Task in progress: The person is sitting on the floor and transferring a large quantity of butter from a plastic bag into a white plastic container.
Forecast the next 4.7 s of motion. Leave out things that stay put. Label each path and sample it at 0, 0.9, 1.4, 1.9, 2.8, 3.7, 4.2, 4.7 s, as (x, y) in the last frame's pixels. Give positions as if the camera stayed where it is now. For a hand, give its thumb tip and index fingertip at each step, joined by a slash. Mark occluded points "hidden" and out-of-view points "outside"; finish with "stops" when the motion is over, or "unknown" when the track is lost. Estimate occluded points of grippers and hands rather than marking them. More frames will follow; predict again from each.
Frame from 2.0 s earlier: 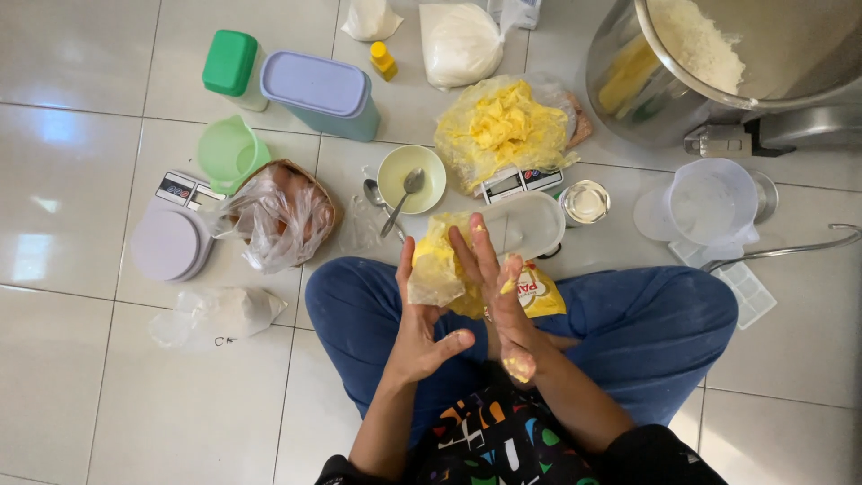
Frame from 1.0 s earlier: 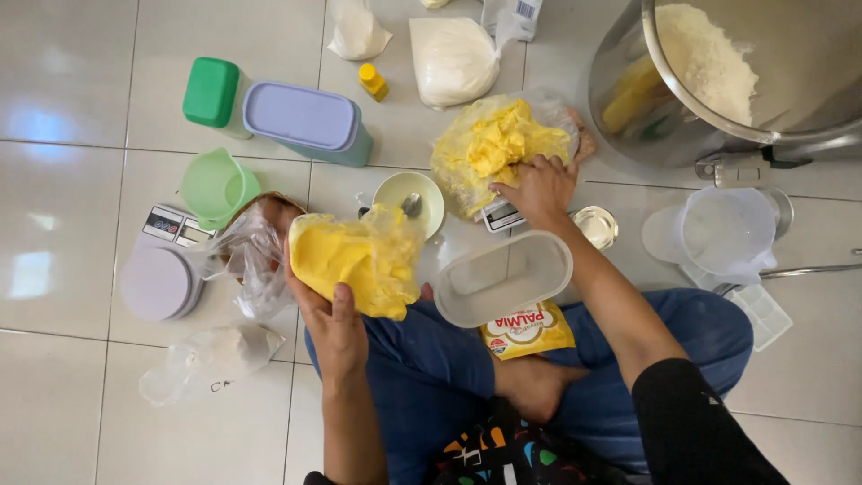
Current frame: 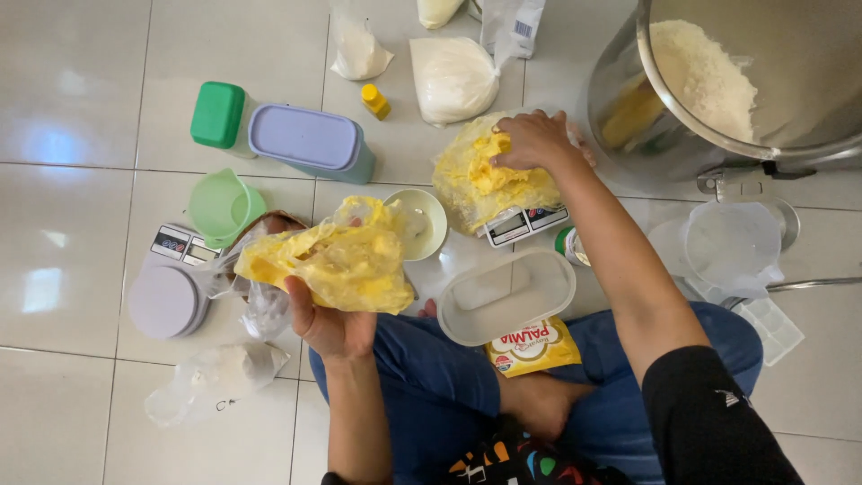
smaller plastic bag of butter: (334, 263) (330, 271) (410, 260) (441, 294) (523, 367) (529, 344) (485, 320) (513, 318)
left hand: (290, 284)/(308, 238) (289, 293)/(305, 245) (388, 293)/(377, 237) (411, 318)/(401, 253) (463, 373)/(483, 319) (503, 390)/(484, 291) (468, 366)/(468, 279) (469, 332)/(491, 273)
right hand: (498, 159)/(499, 133) (502, 126)/(507, 108) (545, 227)/(524, 168) (501, 356)/(501, 361) (745, 400)/(668, 258) (674, 383)/(671, 270) (654, 388)/(683, 283) (566, 335)/(563, 250)

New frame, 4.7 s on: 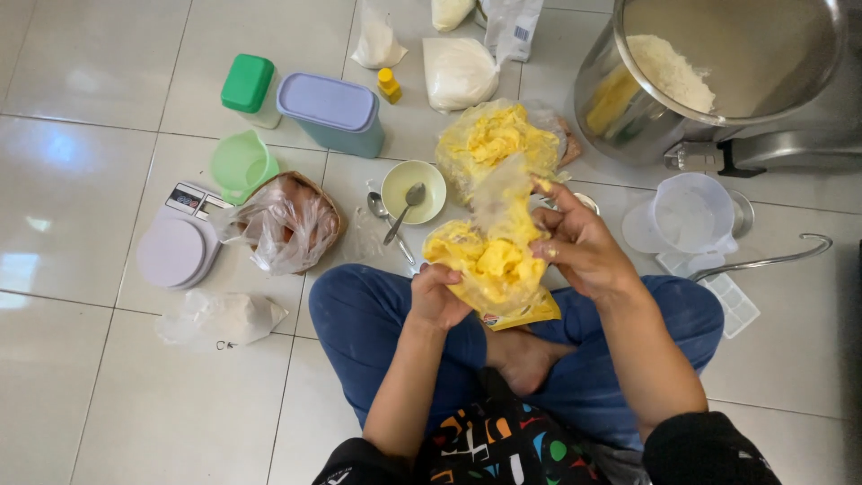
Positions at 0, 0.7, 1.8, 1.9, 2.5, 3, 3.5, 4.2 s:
smaller plastic bag of butter: (490, 256) (467, 241) (494, 270) (497, 269) (512, 265) (530, 291) (517, 273) (507, 268)
left hand: (451, 280)/(473, 232) (464, 274)/(461, 238) (484, 304)/(476, 249) (473, 300)/(473, 261) (468, 280)/(460, 234) (475, 329)/(504, 268) (483, 313)/(488, 243) (472, 291)/(473, 248)
right hand: (533, 250)/(532, 182) (508, 252)/(516, 203) (547, 263)/(543, 184) (577, 257)/(545, 177) (713, 223)/(597, 167) (697, 214)/(590, 170) (559, 289)/(558, 270) (561, 228)/(561, 232)

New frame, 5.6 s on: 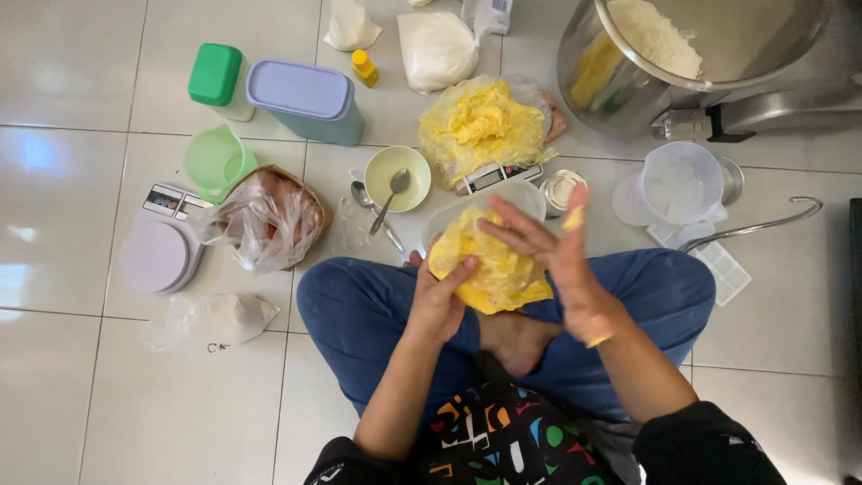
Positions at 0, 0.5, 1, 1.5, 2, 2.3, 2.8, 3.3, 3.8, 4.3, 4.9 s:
smaller plastic bag of butter: (485, 259) (482, 190) (476, 214) (486, 231) (481, 229) (466, 235) stops
large butter heap on plastic: (482, 124) (482, 124) (482, 124) (482, 124) (482, 124) (482, 124) (475, 135) (477, 144) (475, 122) (470, 117) (464, 119)
left hand: (473, 261)/(460, 231) (473, 220)/(446, 184) (459, 230)/(457, 155) (457, 242)/(481, 192) (463, 266)/(485, 210) (416, 174)/(416, 145) (407, 170)/(402, 136) (420, 158)/(413, 140) (464, 127)/(460, 108) (458, 174)/(456, 168) (430, 182)/(443, 171)
right hand: (608, 326)/(582, 192) (621, 183)/(570, 139) (629, 166)/(564, 133) (681, 188)/(627, 158) (696, 198)/(638, 165) (653, 206)/(625, 183) (532, 164)/(535, 138) (523, 163)/(531, 162) (473, 166)/(493, 121) (468, 150)/(477, 131) (470, 150)/(468, 152)

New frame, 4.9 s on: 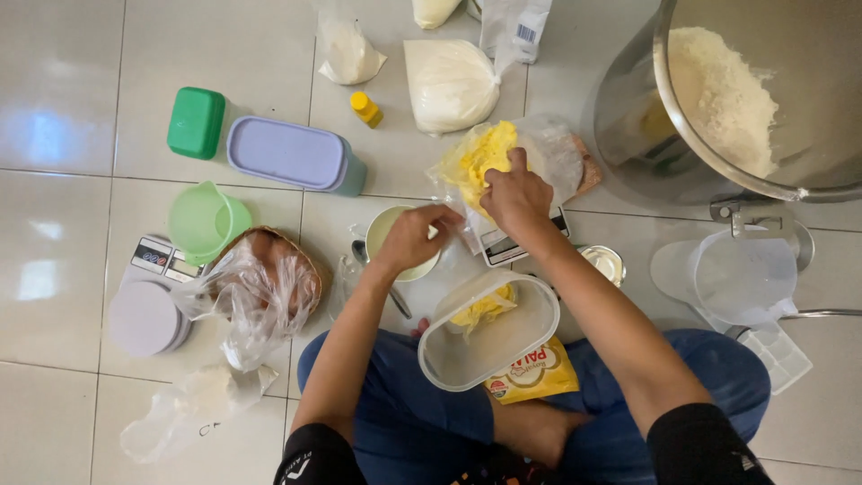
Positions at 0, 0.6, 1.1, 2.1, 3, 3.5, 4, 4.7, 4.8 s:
large butter heap on plastic: (485, 162) (492, 172) (496, 181) (400, 225) (401, 243) (413, 233) (440, 127) (553, 293) (549, 324)
left hand: (444, 235)/(459, 221) (461, 177)/(449, 185) (479, 219)/(446, 175) (390, 256)/(366, 217) (394, 268)/(377, 221) (406, 239)/(391, 192) (540, 216)/(554, 144) outside/(538, 388) outside/(490, 414)
right hand: (491, 194)/(489, 191) (510, 195)/(523, 187) (540, 203)/(534, 156) (438, 226)/(423, 192) (440, 248)/(415, 225) (432, 242)/(422, 202) (507, 170)/(480, 99) (565, 300)/(564, 165) (564, 319)/(567, 181)

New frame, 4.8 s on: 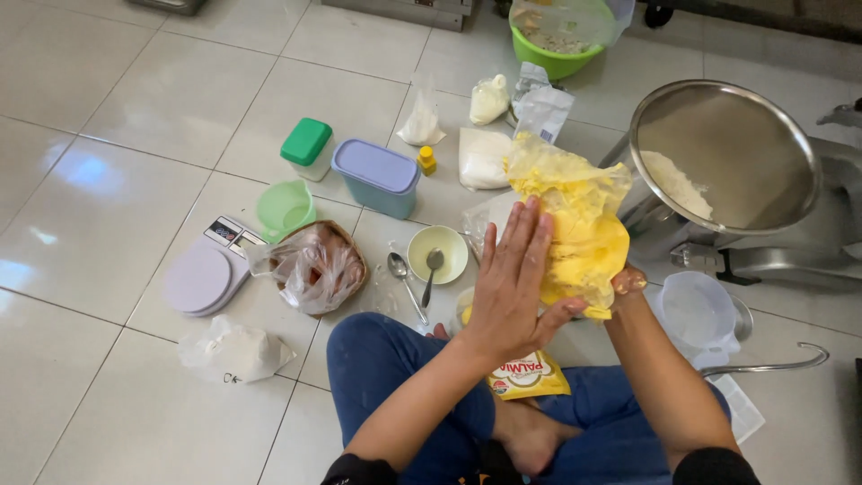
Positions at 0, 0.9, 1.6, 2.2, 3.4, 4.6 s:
large butter heap on plastic: (572, 222) (508, 249) (534, 247) (467, 217) (501, 235) (371, 278)
left hand: (587, 306)/(549, 214) (447, 277)/(476, 246) (509, 282)/(502, 238) (447, 241)/(453, 202) (532, 285)/(498, 197) (368, 292)/(365, 260)
right hand: (571, 273)/(578, 187) (580, 296)/(555, 253) (562, 301)/(580, 241) (498, 267)/(495, 208) (533, 255)/(521, 240) (543, 269)/(526, 239)

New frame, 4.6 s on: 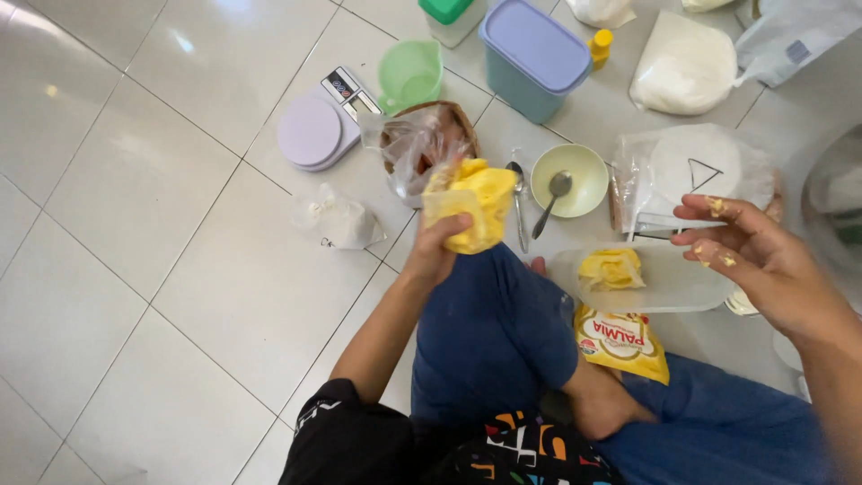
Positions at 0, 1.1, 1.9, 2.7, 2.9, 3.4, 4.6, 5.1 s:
large butter heap on plastic: (471, 205) (511, 50) (526, 38) stops
translucent white oval container: (640, 276) (640, 276) (640, 276) (640, 276) (640, 276) (640, 276) (640, 276) (609, 264)
yellow Palmia margarine packet: (620, 341) (620, 341) (620, 341) (620, 341) (620, 341) (620, 341) (626, 336) (668, 349)
left hand: (466, 223)/(468, 179) (522, 72)/(498, 10) (606, 152)/(631, 115) (614, 128)/(637, 77) (604, 157)/(611, 120) (549, 252)/(532, 239) (567, 299)/(556, 277) (546, 271)/(540, 252)
right hand: (703, 255)/(692, 205) (770, 264)/(757, 224) (741, 245)/(739, 223) (757, 261)/(748, 242) (752, 270)/(741, 250) (691, 318)/(697, 303) (651, 343)/(655, 336) (706, 365)/(710, 367)

